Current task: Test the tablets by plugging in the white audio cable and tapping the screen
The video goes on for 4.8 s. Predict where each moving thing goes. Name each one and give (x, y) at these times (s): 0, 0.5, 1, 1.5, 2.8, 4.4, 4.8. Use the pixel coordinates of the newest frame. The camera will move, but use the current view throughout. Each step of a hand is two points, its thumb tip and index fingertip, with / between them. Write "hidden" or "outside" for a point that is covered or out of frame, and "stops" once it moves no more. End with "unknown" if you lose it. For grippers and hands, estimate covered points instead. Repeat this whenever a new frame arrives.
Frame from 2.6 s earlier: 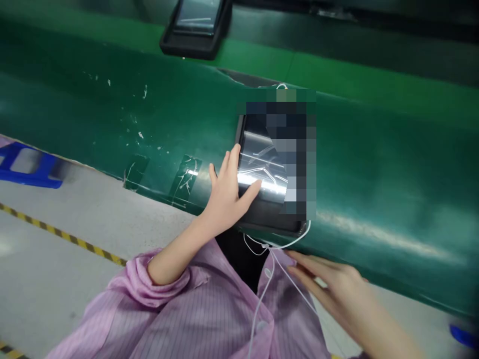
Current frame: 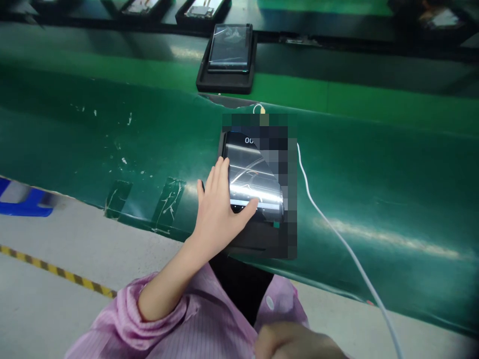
tablet in black tray: (254, 187) (256, 187) (255, 190) (255, 187) (225, 179) (161, 141) (161, 141)
tablet in black tray: (228, 58) (228, 58) (228, 58) (228, 58) (296, 45) (284, 224) (267, 236)
white audio cable: hidden (262, 259) (275, 269) (292, 245) (274, 210) (369, 232) (309, 252)
left hand: (254, 198)/(231, 158) (248, 199)/(227, 158) (256, 216)/(224, 160) (253, 216)/(226, 160) (200, 225)/(209, 220) (244, 257)/(250, 264) (255, 233)/(265, 211)

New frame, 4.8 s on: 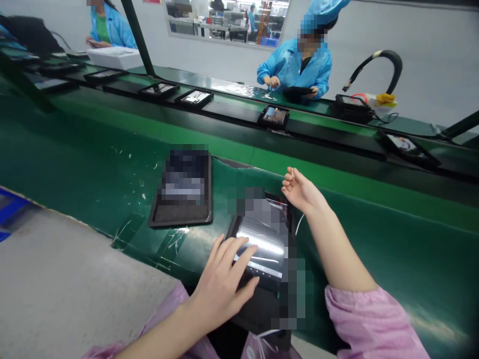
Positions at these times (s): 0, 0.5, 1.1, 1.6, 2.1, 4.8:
tablet in black tray: (260, 257) (263, 246) (264, 246) (265, 247) (266, 248) (275, 266)
white audio cable: (293, 299) (295, 294) (297, 294) (297, 294) (289, 327) hidden
left hand: (249, 271)/(257, 251) (259, 287)/(245, 228) (256, 283)/(243, 226) (255, 283)/(243, 225) (255, 281)/(239, 223) (257, 250)/(241, 215)
right hand: (288, 163)/(288, 173) (267, 179)/(275, 185) (269, 182)/(275, 187) (271, 179)/(275, 190) (268, 185)/(275, 194) unknown

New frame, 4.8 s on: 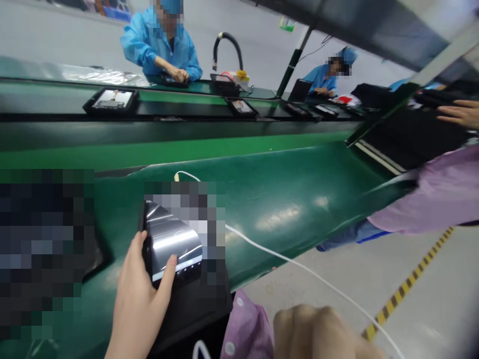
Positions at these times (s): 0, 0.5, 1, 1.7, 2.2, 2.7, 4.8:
tablet in black tray: (183, 257) (130, 263) (140, 256) (128, 261) (136, 260) (139, 265) (177, 138)
white audio cable: hidden hidden (250, 271) (254, 281) (247, 299) (191, 193) (232, 249)
left hand: (172, 251)/(144, 227) (176, 254)/(144, 229) (189, 254)/(147, 226) (178, 257)/(145, 227) (188, 266)/(146, 228) (193, 277)/(151, 231) (193, 167)/(189, 163)

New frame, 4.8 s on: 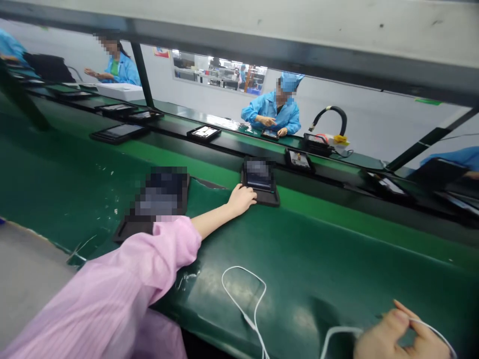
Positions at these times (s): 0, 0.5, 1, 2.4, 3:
tablet in black tray: (157, 202) (161, 205) (184, 225) (213, 274) (215, 276)
tablet in black tray: (260, 182) (245, 175) stops
white audio cable: (254, 309) hidden hidden (254, 296) (255, 299)
left hand: (256, 204)/(254, 199) (183, 184)/(186, 180) (169, 202)/(169, 195) (193, 313)/(186, 239) (196, 317)/(185, 245)

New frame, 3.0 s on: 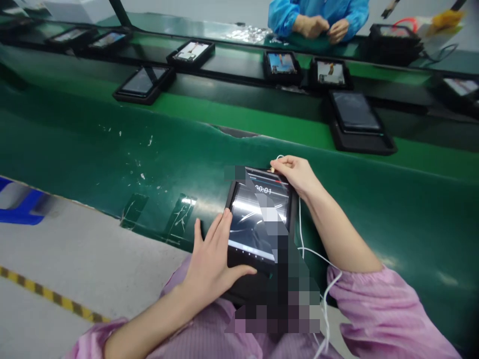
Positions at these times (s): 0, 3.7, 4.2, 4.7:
white audio cable: (311, 252) hidden hidden (316, 275)
left hand: (250, 264)/(230, 210) (252, 245)/(237, 201) (245, 241)/(235, 202) (246, 242)/(234, 203)

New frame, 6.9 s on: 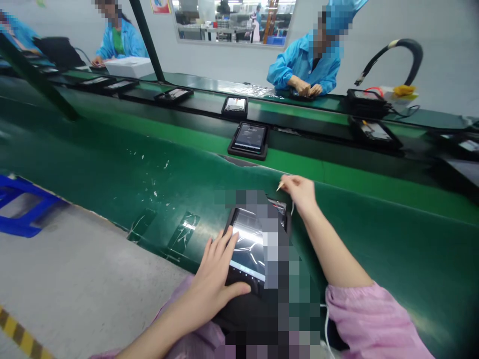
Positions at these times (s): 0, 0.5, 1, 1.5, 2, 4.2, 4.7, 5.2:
tablet in black tray: (253, 259) (268, 262) (347, 180) (364, 159) stops
tablet in black tray: (249, 140) (249, 140) (249, 140) (259, 142) (272, 146) (259, 247) stops
white audio cable: (326, 314) (344, 294) (375, 286) (369, 301) (359, 293) hidden outside outside
left hand: (241, 279)/(239, 231) (228, 301)/(235, 251) (315, 205)/(315, 168) (305, 169)/(306, 167) (277, 166)/(276, 161) unknown
right hand: (279, 172)/(284, 184) outside/(465, 251) outside outside outside unknown

